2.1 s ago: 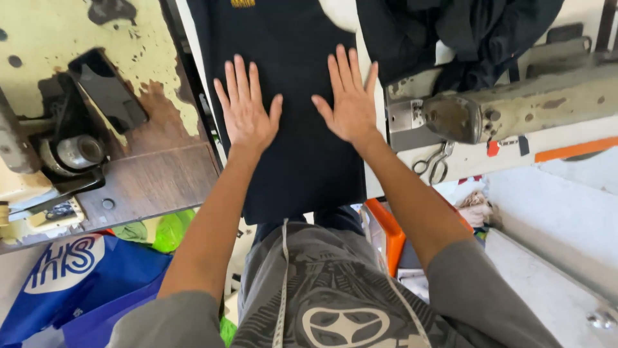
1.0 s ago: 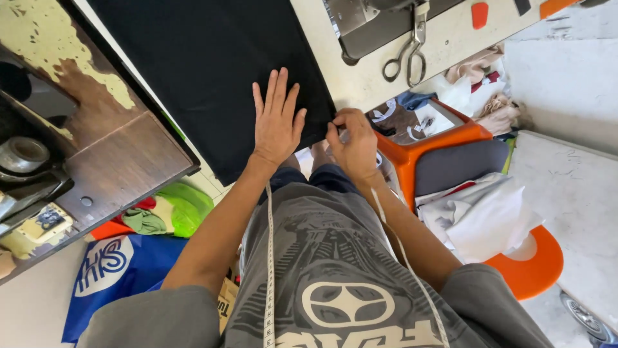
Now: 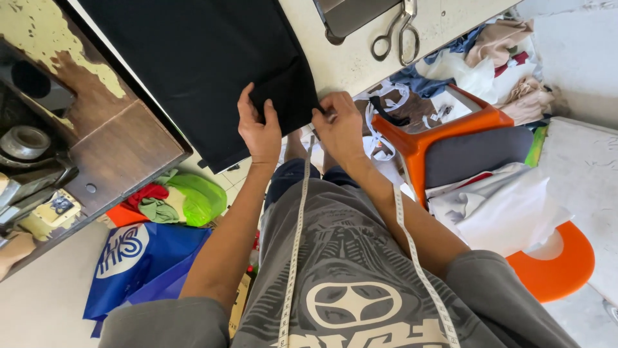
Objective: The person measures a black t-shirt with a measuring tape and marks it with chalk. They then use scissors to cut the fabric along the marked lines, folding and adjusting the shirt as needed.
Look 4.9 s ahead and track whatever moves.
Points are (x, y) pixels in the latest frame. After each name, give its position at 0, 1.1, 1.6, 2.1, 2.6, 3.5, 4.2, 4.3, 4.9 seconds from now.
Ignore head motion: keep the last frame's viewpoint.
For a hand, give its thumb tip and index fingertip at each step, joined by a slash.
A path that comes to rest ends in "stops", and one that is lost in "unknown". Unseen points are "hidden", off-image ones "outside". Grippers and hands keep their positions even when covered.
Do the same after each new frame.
black t-shirt: (208, 58) (192, 40) (173, 9) (184, 25) (204, 57) (214, 78) (206, 68) stops
left hand: (266, 104)/(250, 87) (275, 97)/(272, 92) (247, 37)/(250, 43) (288, 75)/(289, 65) (302, 124)/(301, 118) (260, 144)/(261, 145) (175, 115)/(158, 115) (168, 115)/(157, 120) (320, 115)/(319, 108)
right hand: (315, 112)/(323, 107) (307, 116)/(315, 117) (280, 121)/(285, 121) (315, 107)/(318, 111) (316, 108)/(319, 113) (318, 110)/(322, 108) (323, 113)/(328, 110) (323, 114)/(328, 106) (327, 111)/(325, 104)

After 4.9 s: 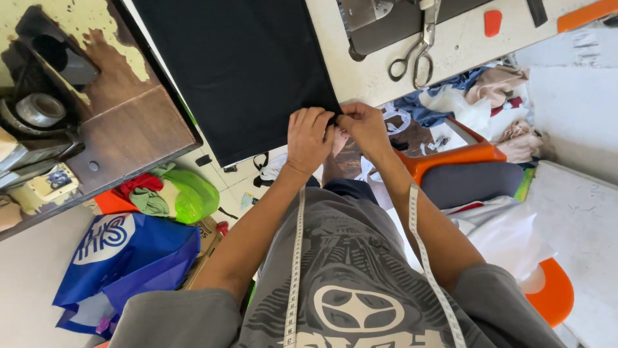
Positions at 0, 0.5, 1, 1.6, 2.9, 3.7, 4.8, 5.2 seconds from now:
black t-shirt: (241, 60) (238, 60) (228, 4) outside outside outside (208, 16) (225, 51)
metal tailor's scissors: (422, 46) (422, 46) (422, 46) (422, 46) (422, 46) (422, 46) (413, 47) (372, 123)
left hand: (332, 122)/(332, 116) (335, 125)/(336, 115) (310, 54)/(316, 46) (304, 38)/(292, 34) (320, 20)/(310, 16) outside (301, 69)/(296, 43) (314, 78)/(326, 79)
right hand: (338, 120)/(337, 114) (339, 124)/(336, 115) (335, 119)/(341, 117) (335, 114)/(340, 113) (295, 42)/(303, 22) (289, 47)/(299, 20) (403, 67)/(417, 43) (365, 153)/(370, 148)

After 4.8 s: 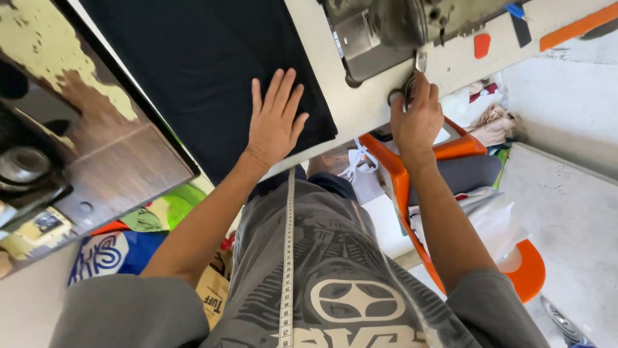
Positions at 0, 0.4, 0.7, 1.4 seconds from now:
black t-shirt: (208, 68) (227, 99) (237, 107) (237, 107)
metal tailor's scissors: (413, 79) (375, 153) (362, 156) (367, 161)
left hand: (306, 110)/(298, 83) (317, 114)/(330, 115) (322, 109)/(332, 114) (321, 121)/(332, 126)
right hand: (403, 98)/(417, 76) (370, 180)/(373, 173) (359, 181)/(367, 166) (363, 188)/(372, 178)

